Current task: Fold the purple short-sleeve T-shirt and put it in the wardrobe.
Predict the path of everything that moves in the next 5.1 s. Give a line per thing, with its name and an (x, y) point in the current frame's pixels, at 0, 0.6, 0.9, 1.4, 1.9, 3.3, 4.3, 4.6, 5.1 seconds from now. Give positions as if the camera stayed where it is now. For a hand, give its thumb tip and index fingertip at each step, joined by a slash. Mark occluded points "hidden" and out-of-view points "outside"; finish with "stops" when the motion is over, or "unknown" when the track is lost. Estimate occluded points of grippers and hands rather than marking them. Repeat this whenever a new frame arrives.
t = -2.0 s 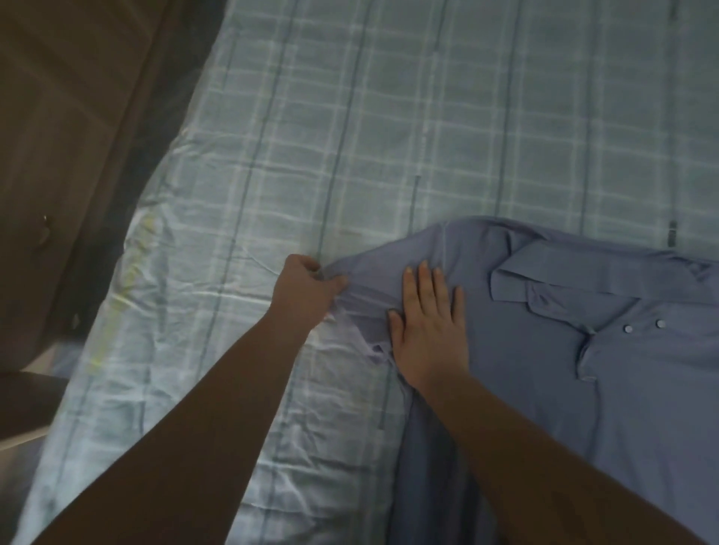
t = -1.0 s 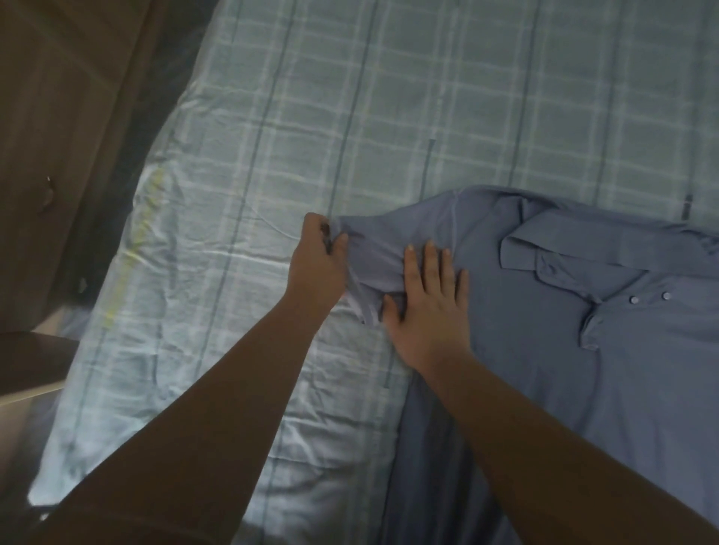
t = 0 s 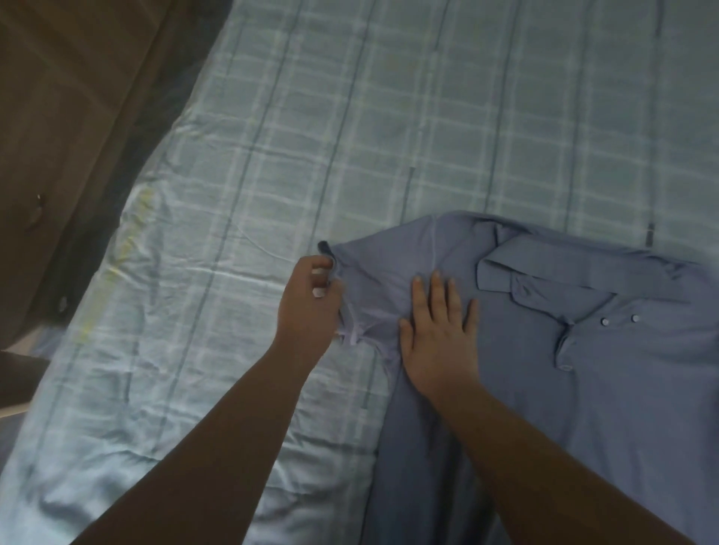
purple short-sleeve polo shirt: (556, 393) (600, 409) (590, 405) (578, 414) (583, 439) (665, 438) (598, 433) (554, 416) (585, 477)
left hand: (337, 280)/(335, 264) (509, 342)/(505, 313) (433, 371)/(437, 321) (445, 407)/(441, 361) (589, 423)/(588, 385) outside outside/(699, 377) (676, 387)/(643, 337) (629, 521)/(600, 465)
right hand: (404, 318)/(420, 278) (524, 360)/(536, 303) (487, 332)/(479, 283) (487, 326)/(479, 281) (708, 411)/(705, 381) outside outside (684, 349)/(701, 311) outside

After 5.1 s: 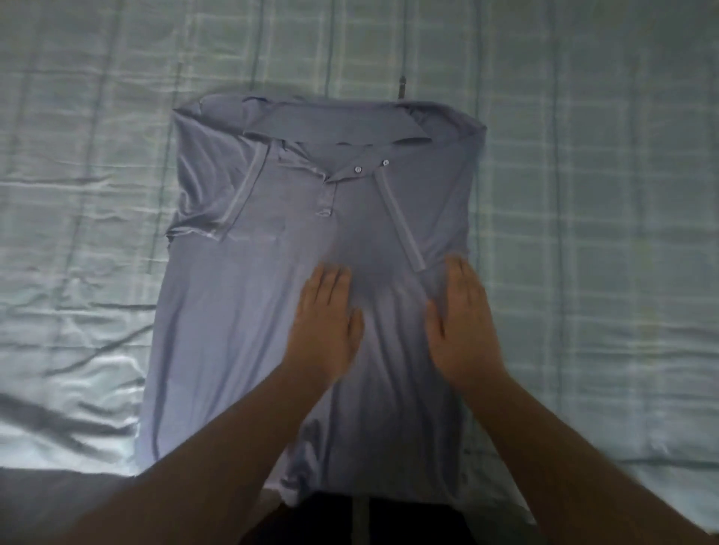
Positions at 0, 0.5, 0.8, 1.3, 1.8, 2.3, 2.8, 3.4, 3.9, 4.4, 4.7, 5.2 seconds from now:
purple short-sleeve polo shirt: (320, 287) (308, 311) (296, 317) (302, 316) (291, 353) (270, 355) (297, 241) (328, 203) (323, 189) (331, 198) (324, 182) (324, 182)
left hand: (354, 312)/(342, 279) (164, 460)/(147, 421) (159, 464)/(136, 453) (135, 475)/(128, 478) (90, 513)/(92, 515) (39, 507)/(58, 479) (62, 264)/(65, 253) (176, 100)/(180, 98) (191, 104)/(177, 70) (234, 121)/(231, 97) (225, 208)/(222, 176) (228, 216)/(227, 185)
right hand: (432, 300)/(453, 262) (434, 455)/(449, 447) (442, 479)/(445, 478) (446, 506)/(454, 514) outside outside (528, 278)/(527, 269) (476, 93)/(488, 104) (466, 101)/(471, 80) (429, 121)/(450, 94) (422, 197)/(443, 165) (433, 222)/(450, 197)

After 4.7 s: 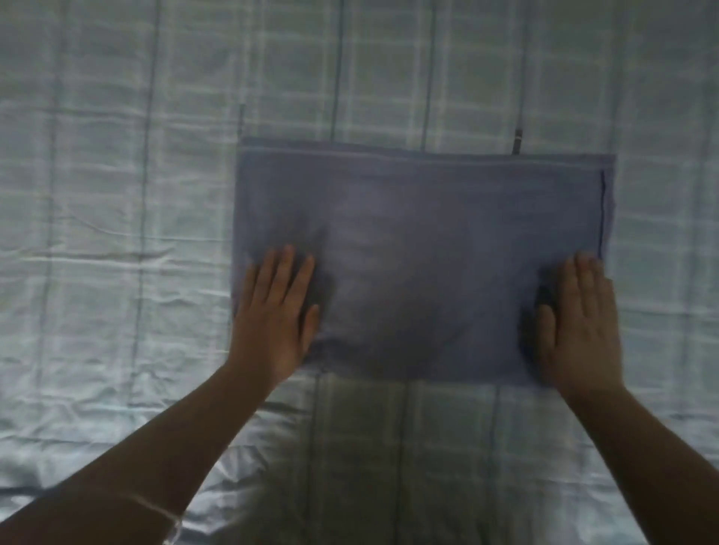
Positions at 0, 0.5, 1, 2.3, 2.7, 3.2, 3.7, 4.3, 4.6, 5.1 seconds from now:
purple short-sleeve polo shirt: (421, 264) (421, 264) (411, 261) (340, 263) (338, 261) (332, 261) (325, 259) (331, 317) (347, 416) (335, 409)
left hand: (311, 301)/(303, 259) (316, 313)/(310, 270) (610, 228)/(581, 217) (278, 156)/(272, 153) (247, 171)/(240, 159) (231, 182)/(222, 169) (292, 372)/(296, 315) (249, 422)/(297, 392) outside/(317, 507) (235, 472)/(255, 451)
right hand: (548, 303)/(573, 263) (554, 327)/(570, 292) (588, 335)/(588, 330) (267, 362)/(274, 335) (236, 354)/(238, 334) (212, 352)/(230, 332) (345, 378)/(353, 324) (407, 438)/(366, 394) outside/(383, 503) (433, 455)/(429, 456)

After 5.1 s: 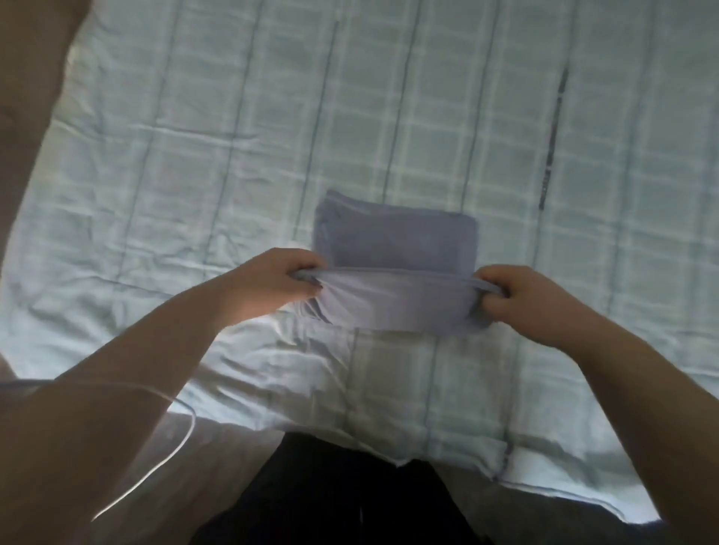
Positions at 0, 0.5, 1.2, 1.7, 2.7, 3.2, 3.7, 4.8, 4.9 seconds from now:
purple short-sleeve polo shirt: (395, 270) (397, 249) (394, 253) (398, 255) hidden hidden hidden hidden hidden
left hand: (316, 292)/(331, 283) (335, 206)/(331, 175) (325, 231)/(297, 218) (352, 238)/(339, 246) unknown
right hand: (484, 301)/(478, 304) (470, 219)/(478, 193) (465, 249)/(483, 231) (458, 255)/(461, 253) unknown

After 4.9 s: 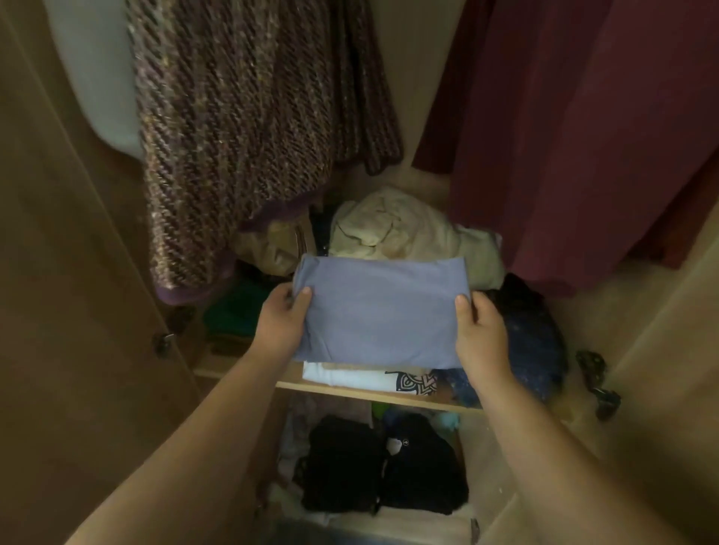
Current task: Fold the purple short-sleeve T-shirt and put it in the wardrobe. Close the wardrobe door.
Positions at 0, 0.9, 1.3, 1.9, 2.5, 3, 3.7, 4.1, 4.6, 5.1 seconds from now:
purple short-sleeve polo shirt: (381, 311) (379, 325) (379, 328) (363, 322) stops
right-hinged wooden wardrobe door: (663, 416) (663, 416) (663, 416) (663, 416) (663, 416) (663, 416) (667, 478) (551, 314) (522, 275) (485, 284)
left hand: (308, 284)/(308, 290) (375, 320)/(370, 295) (373, 328)/(365, 306) (385, 379)/(373, 333) outside outside outside (330, 484)/(331, 430) (329, 393)/(335, 359) (308, 412)/(307, 376)
right hand: (460, 295)/(454, 308) (388, 320)/(395, 297) (389, 328)/(394, 308) (454, 381)/(460, 338) outside outside outside (383, 504)/(428, 445) (369, 409)/(400, 355) (380, 423)/(397, 366)

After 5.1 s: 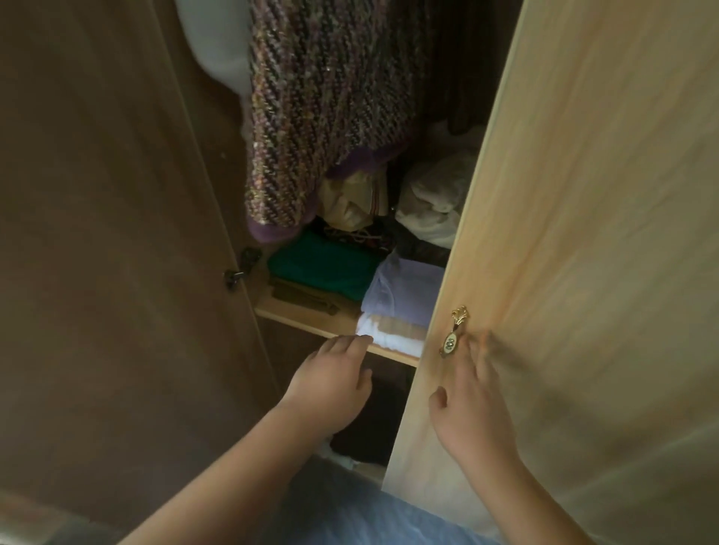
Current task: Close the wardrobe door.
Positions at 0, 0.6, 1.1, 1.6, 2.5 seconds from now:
right-hinged wooden wardrobe door: (584, 270) (584, 270) (584, 270) (584, 270) (685, 157)
left-hinged wooden wardrobe door: (112, 270) (31, 258) (60, 271) (266, 223) (321, 147)
left hand: (367, 367)/(369, 332) outside outside (303, 442)/(267, 332) (444, 289)/(424, 224)
right hand: (436, 392)/(462, 339) (113, 503)/(135, 443) (146, 522)/(163, 460) (357, 434)/(368, 375) (469, 269)/(461, 205)

